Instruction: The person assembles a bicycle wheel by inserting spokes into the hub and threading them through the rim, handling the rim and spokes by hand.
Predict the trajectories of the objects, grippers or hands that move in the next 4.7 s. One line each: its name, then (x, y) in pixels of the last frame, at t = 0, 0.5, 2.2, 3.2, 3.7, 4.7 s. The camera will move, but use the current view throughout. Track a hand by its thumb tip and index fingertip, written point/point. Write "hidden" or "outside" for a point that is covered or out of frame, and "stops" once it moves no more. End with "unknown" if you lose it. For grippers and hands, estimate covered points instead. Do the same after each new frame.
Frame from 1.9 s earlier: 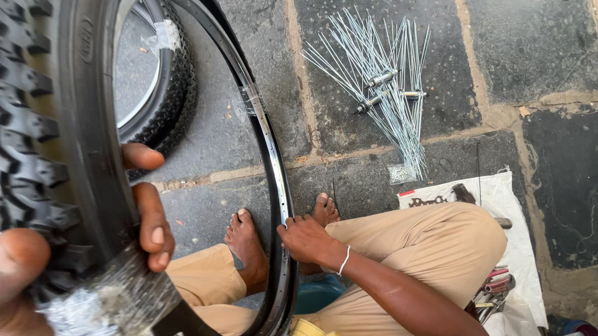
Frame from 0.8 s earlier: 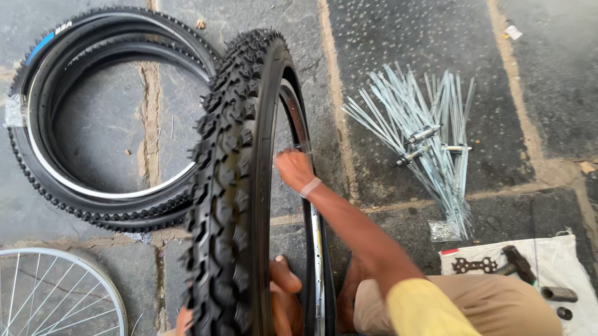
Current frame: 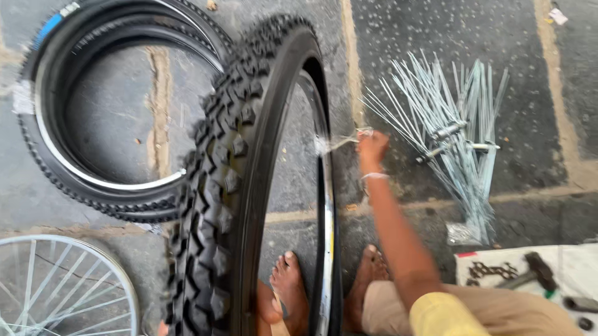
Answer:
black knobby bicycle tire: (252, 187) (259, 193) (275, 221) (284, 235) (272, 303) (319, 294)
bare silver wheel rim: (292, 201) (292, 208) (306, 229) (315, 257) (296, 314) (322, 303)
strip of clear plastic wrap: (339, 141) (305, 171) (317, 152) (247, 262) outside outside
strip of clear plastic wrap: hidden hidden outside outside (261, 331) (319, 282)
left hand: (337, 295)/(329, 266) (300, 307)/(290, 279) outside/(273, 247) outside/(316, 261) (229, 257)/(269, 198) (292, 199)/(318, 156)
right hand: (362, 132)/(358, 135) (278, 195)/(281, 187) (276, 189)/(280, 178) (256, 202)/(260, 193) (275, 180)/(278, 173) (360, 327)/(354, 303)

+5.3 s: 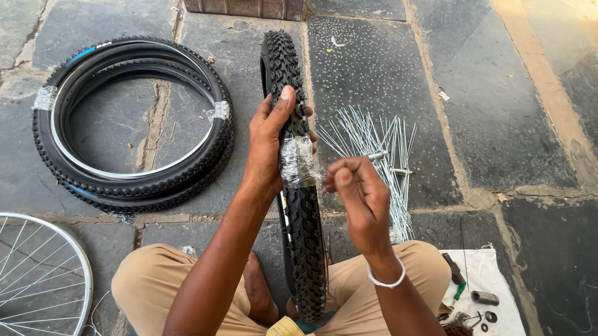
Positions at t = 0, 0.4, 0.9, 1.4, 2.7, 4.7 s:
black knobby bicycle tire: (293, 175) (296, 176) (270, 179) (310, 162) (297, 178) hidden
bare silver wheel rim: (290, 182) (291, 185) (288, 183) (312, 167) (298, 182) (336, 126)
strip of clear plastic wrap: (299, 161) (305, 162) (313, 159) (382, 146) (105, 122) (62, 232)
left hand: (286, 91)/(296, 96) (292, 93)/(302, 100) (281, 91)/(306, 98) (347, 147)/(353, 141) (156, 148)/(140, 128) unknown
right hand: (333, 176)/(328, 173) (335, 169)/(331, 175) (305, 222)/(341, 165) (374, 208)/(364, 176) (321, 221)/(322, 178) (377, 171)/(385, 187)

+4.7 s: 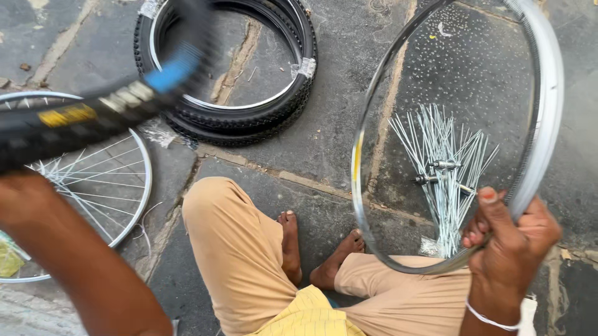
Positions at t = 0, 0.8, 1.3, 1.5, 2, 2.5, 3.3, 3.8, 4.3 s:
bare silver wheel rim: (456, 126) (383, 91) (378, 107) (384, 109) (287, 81) (264, 111) (258, 122) (283, 105) (313, 101)
silver hub with loose spokes: (445, 165) (445, 165) (445, 165) (445, 165) (445, 165) (445, 165) (431, 157) (475, 135) (446, 125)
right hand: (485, 188)/(485, 205) (379, 93)/(388, 97) (385, 189)/(390, 188) (403, 198)/(408, 195) (498, 262)/(498, 261) (430, 202)/(437, 199) (431, 177)/(438, 180) (469, 156)/(478, 144) (503, 108)/(513, 114)

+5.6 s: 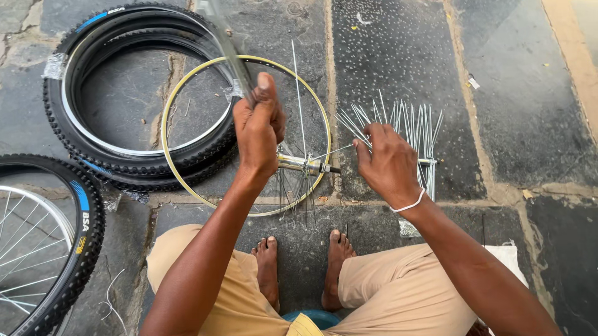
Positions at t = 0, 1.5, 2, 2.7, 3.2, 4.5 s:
silver hub with loose spokes: (301, 164) (307, 167) (308, 161) (289, 151) (278, 147) (276, 140)
left hand: (263, 82)/(266, 118) (257, 94)/(271, 122) (327, 112)/(328, 108) (273, 76)/(285, 84) (261, 72)/(275, 82) (252, 72)/(266, 82)
right hand: (357, 144)/(365, 138) (333, 162)/(325, 154) (337, 156)/(321, 146) (306, 178)/(318, 185) (309, 177)/(316, 182) (316, 175)/(313, 174)

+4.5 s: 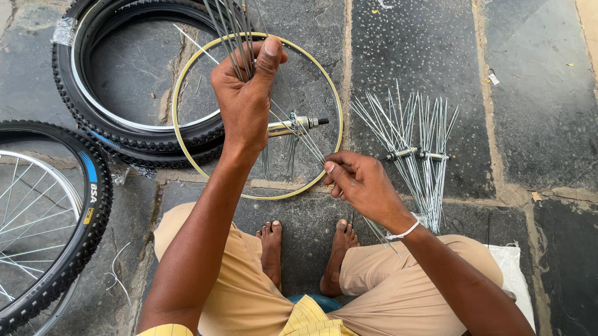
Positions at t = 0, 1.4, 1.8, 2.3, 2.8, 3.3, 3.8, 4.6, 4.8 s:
silver hub with loose spokes: (290, 127) (286, 114) (284, 113) (286, 128) (315, 152) (319, 161) (321, 165) (386, 135) (389, 139)
left hand: (271, 51)/(283, 64) (259, 45)/(270, 54) (257, 45)/(269, 56) (285, 56)/(292, 66) (296, 47)/(320, 70) (321, 27)/(331, 81) (349, 96)/(338, 112) (324, 171)/(318, 167) (358, 167)/(354, 159)
right hand: (327, 167)/(323, 166) (286, 131)/(295, 135) (286, 132)/(293, 134) (315, 138)/(300, 140) (330, 133)/(320, 134) (343, 151)/(323, 158) (363, 117)/(345, 147) (460, 86)/(434, 109) (465, 93)/(441, 115)

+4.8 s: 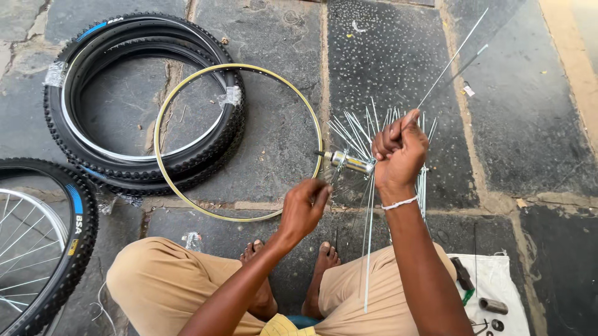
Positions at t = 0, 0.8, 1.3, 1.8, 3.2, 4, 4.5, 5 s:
bare silver wheel rim: (238, 143) (230, 143) (237, 90) (239, 95) (260, 170) (261, 174) (268, 181) (281, 158)
silver hub with loose spokes: (352, 162) (357, 172) (377, 164) (349, 175) (308, 203) (305, 204) (300, 202) (295, 201)
left hand: (330, 190)/(326, 182) (197, 186)/(186, 198) (248, 88)/(235, 95) (273, 175)/(253, 173) (286, 154)/(275, 129) (287, 160)/(274, 138) (282, 155)/(294, 145) (275, 170)/(281, 187)
right hand: (420, 114)/(401, 136) (431, 121)/(407, 142) (451, 119)/(421, 140) (391, 134)/(377, 155) (313, 150)/(314, 177) (299, 152)/(305, 178) (298, 147)/(286, 162) (420, 203)/(420, 205)

